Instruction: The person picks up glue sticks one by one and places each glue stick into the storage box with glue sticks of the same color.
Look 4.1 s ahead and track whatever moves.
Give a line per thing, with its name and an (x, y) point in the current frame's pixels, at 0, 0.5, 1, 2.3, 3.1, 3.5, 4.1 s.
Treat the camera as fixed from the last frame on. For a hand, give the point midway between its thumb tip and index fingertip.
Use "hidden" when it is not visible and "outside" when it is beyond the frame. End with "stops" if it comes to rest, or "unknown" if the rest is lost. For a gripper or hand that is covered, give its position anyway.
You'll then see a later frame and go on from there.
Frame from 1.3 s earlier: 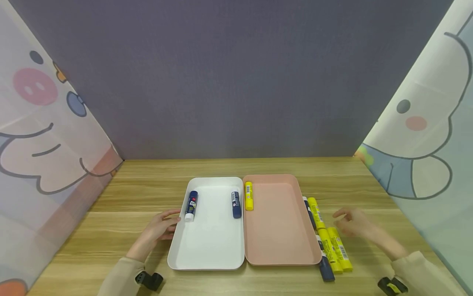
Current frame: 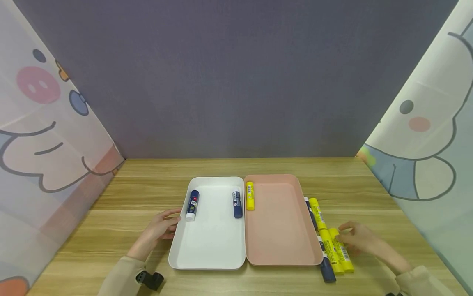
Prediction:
yellow glue stick: (342, 251) (342, 250) (341, 250) (341, 240) (334, 223) (327, 214) (314, 203)
right hand: (344, 238) (342, 240) (341, 241) (344, 230) (338, 213) (331, 205) (317, 195)

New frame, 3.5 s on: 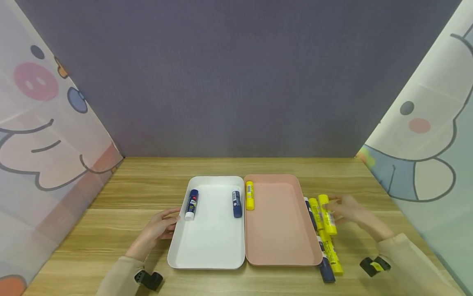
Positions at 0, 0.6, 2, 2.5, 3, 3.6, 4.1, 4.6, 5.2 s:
yellow glue stick: (327, 215) (314, 203) (280, 191) (274, 193) (270, 194) (266, 195) (263, 195) (258, 195) (258, 195)
right hand: (331, 205) (317, 195) (280, 183) (273, 185) (269, 186) (266, 191) (264, 190) (265, 188) (263, 193)

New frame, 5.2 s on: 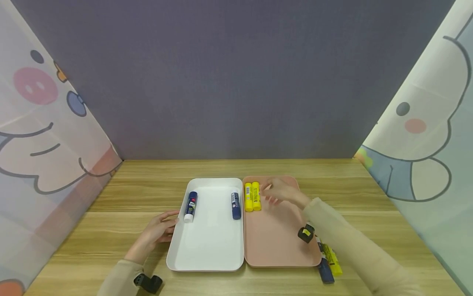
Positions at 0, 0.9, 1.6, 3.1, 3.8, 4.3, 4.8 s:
right hand: (261, 194) (278, 195) (302, 197) (321, 206) (321, 209) (321, 211) (320, 212)

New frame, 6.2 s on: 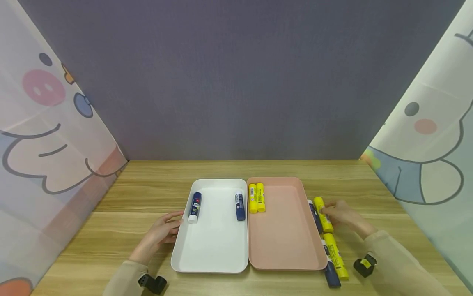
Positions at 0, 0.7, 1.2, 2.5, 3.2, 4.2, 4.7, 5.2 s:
yellow glue stick: (323, 215) (318, 204) (308, 196) (284, 190) (277, 193) stops
right hand: (328, 213) (322, 202) (310, 192) (284, 187) (278, 189) (275, 195) (276, 193) (278, 191)

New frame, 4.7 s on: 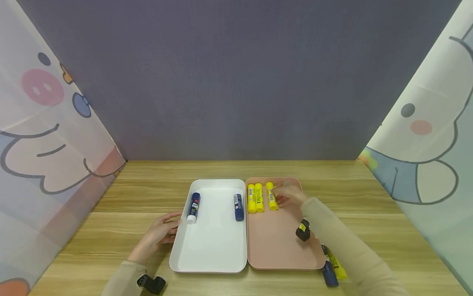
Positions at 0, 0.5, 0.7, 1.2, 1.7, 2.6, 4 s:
right hand: (275, 194) (277, 191) (278, 191) (286, 190) (299, 191) (315, 200) (318, 213)

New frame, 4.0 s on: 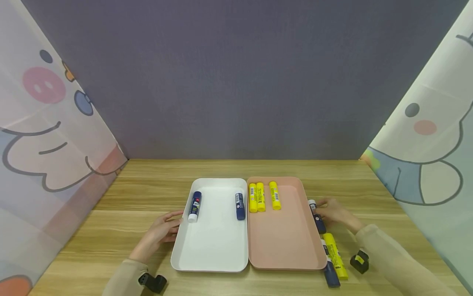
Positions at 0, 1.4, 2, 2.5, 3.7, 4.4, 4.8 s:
dark blue glue stick with white end: (317, 216) (321, 210) (317, 201) (305, 195) (264, 193) (246, 197) (236, 198)
right hand: (320, 213) (324, 207) (319, 197) (305, 191) (261, 187) (241, 192) (232, 196)

